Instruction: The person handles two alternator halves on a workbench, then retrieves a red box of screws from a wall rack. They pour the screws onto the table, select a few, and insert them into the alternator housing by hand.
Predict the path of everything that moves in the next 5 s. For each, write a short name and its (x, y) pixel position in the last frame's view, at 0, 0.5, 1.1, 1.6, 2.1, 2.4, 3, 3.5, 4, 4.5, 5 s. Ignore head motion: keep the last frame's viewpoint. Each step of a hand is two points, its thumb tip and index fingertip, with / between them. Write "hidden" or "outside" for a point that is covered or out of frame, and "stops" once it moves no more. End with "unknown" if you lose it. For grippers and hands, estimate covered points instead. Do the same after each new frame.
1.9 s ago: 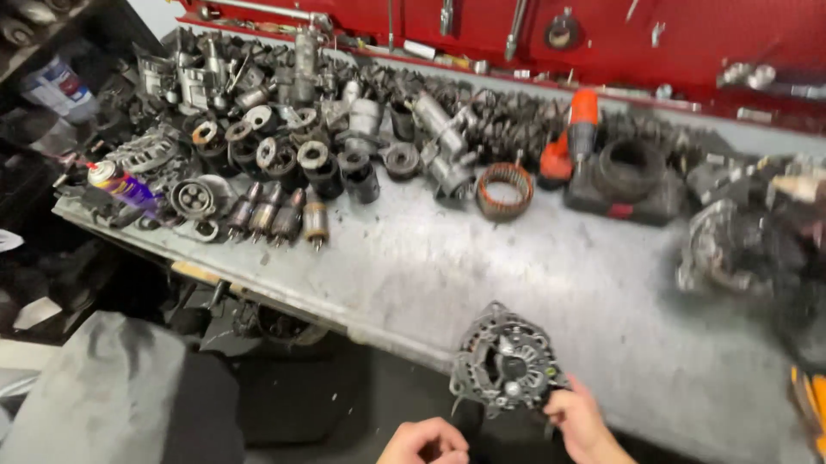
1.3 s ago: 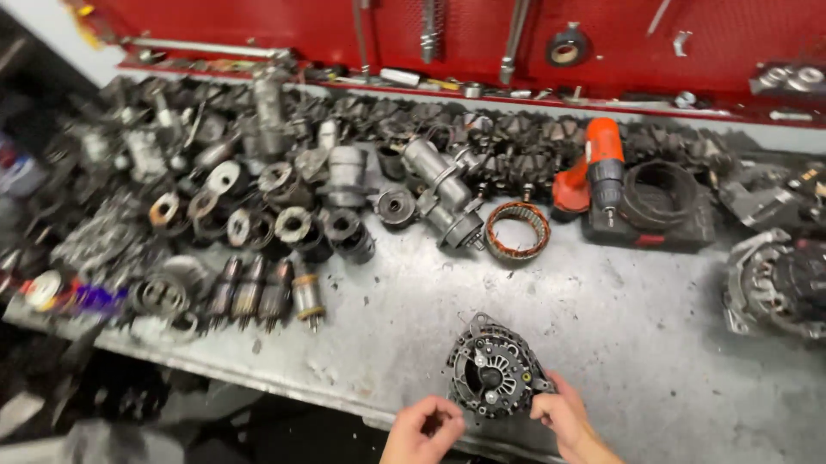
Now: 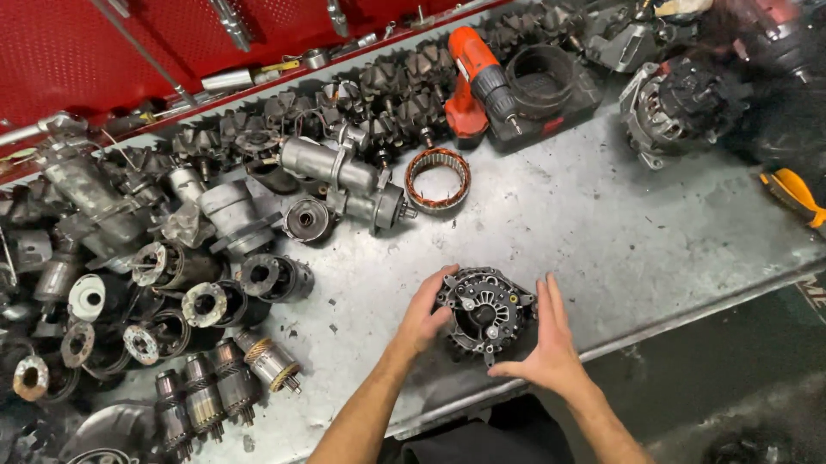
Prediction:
alternator rear half with copper stator: (484, 313) (480, 313) (456, 320) (454, 326) (499, 284) (599, 298) (657, 257) (615, 206) (595, 201) (577, 202) (577, 202)
left hand: (452, 314)/(452, 267) (435, 313)/(451, 274) (409, 340)/(424, 289) (407, 347)/(422, 290) (459, 309)/(467, 233) (550, 291)/(540, 239) (396, 349)/(419, 345) (324, 441)/(387, 419) (332, 433)/(389, 416) (419, 366)/(417, 372) (432, 354)/(436, 349)
right hand: (492, 371)/(541, 279) (479, 371)/(515, 283) (468, 377)/(486, 289) (474, 386)/(491, 289) (531, 364)/(537, 249) (649, 342)/(588, 285) (688, 283)/(677, 255) (616, 222)/(643, 194) (567, 235)/(636, 194) (573, 291)/(624, 258) (530, 298)/(527, 296)

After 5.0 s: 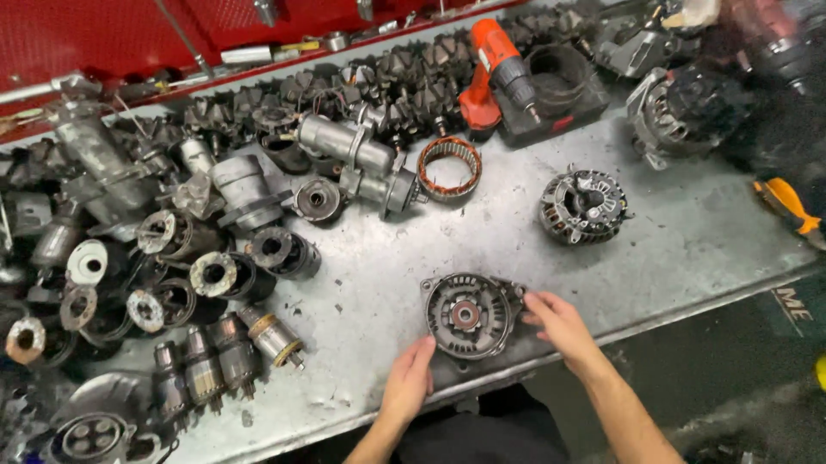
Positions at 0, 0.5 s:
left hand: (431, 344)/(433, 341) (448, 373)/(450, 373)
right hand: (530, 297)/(525, 297) (548, 285)/(535, 282)

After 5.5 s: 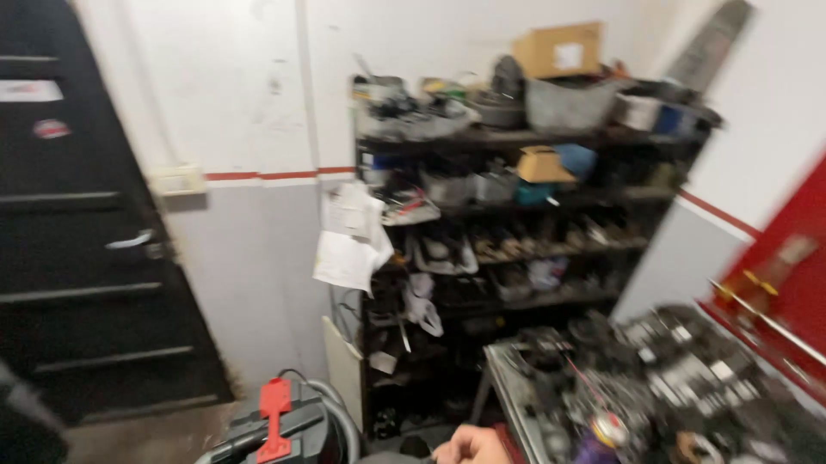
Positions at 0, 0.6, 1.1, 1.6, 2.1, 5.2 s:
right hand: (449, 440)/(458, 443) outside unknown

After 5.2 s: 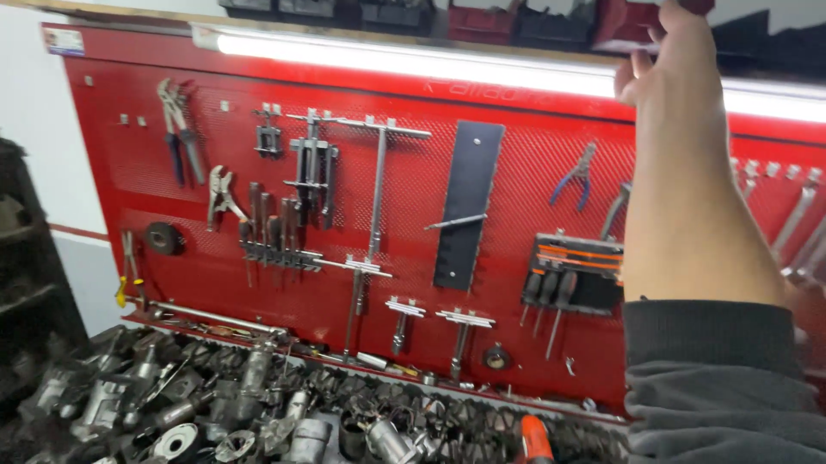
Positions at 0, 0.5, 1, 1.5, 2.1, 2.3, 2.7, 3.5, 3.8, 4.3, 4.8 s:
red box of screws: (641, 23) (792, 327) outside outside outside outside outside outside outside outside outside
right hand: (677, 11)/(661, 28) outside outside outside outside outside outside outside outside outside outside

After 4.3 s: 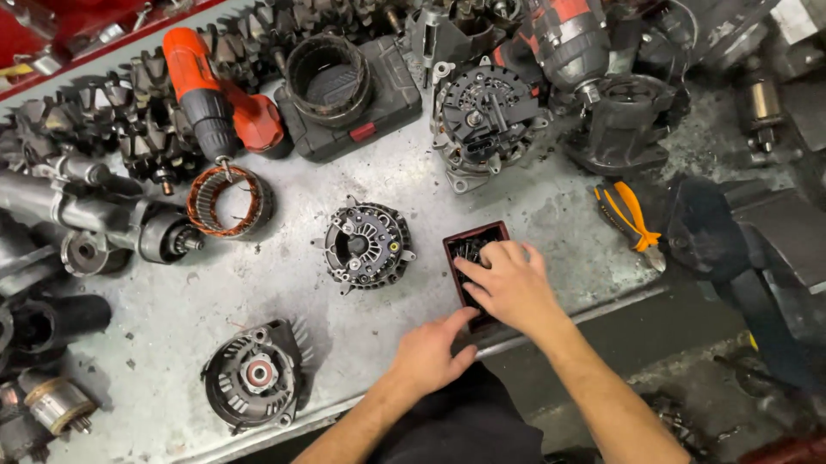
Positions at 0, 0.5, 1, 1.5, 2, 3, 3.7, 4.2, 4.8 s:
red box of screws: (483, 271) (496, 279) (498, 280) (500, 282) (500, 281) (495, 279) (472, 279) (471, 288) (475, 278)
left hand: (472, 353)/(474, 312) (459, 339)/(462, 303) (456, 327)/(463, 308) (455, 331)/(464, 309) (457, 331)/(466, 310) (436, 303)/(452, 289) (365, 368)/(380, 356) (365, 386)/(382, 364) (364, 377)/(375, 359)
right hand: (477, 284)/(472, 260) (490, 285)/(477, 268) (482, 291)/(483, 274) (486, 299)/(484, 276) (489, 308)/(491, 290) (494, 290)/(487, 273) (476, 306)/(479, 289) (479, 292)/(481, 275) (482, 292)/(478, 253)

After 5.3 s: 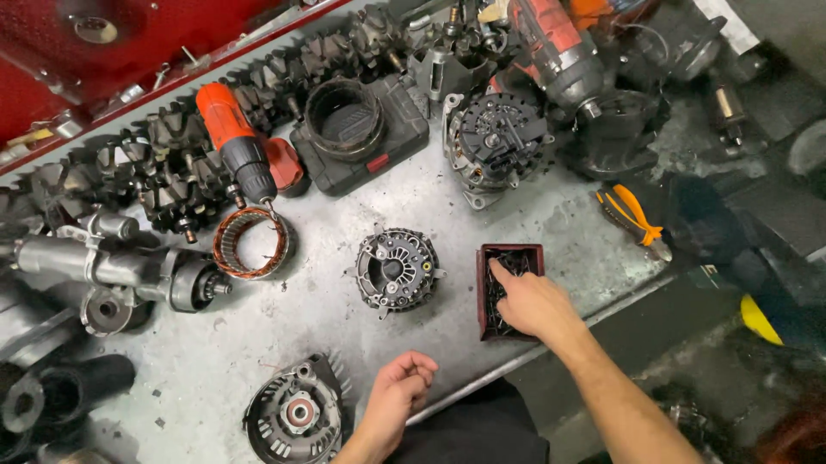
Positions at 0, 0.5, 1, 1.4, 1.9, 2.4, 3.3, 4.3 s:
red box of screws: (511, 291) (511, 291) (511, 291) (511, 291) (511, 291) (509, 278) (514, 292) (528, 283)
left hand: (424, 384)/(431, 370) (421, 383)/(429, 366) (425, 379)/(432, 366) (425, 377)/(431, 365) (427, 376)/(434, 365) (497, 324)/(475, 309) (479, 313)/(480, 306) (475, 308)/(470, 296)
right hand: (511, 303)/(499, 269) (507, 292)/(498, 256) (495, 291)/(493, 259) (498, 291)/(498, 273) (496, 297)/(500, 287) (534, 265)/(555, 241) (517, 321)/(493, 299) (520, 310)/(516, 291)

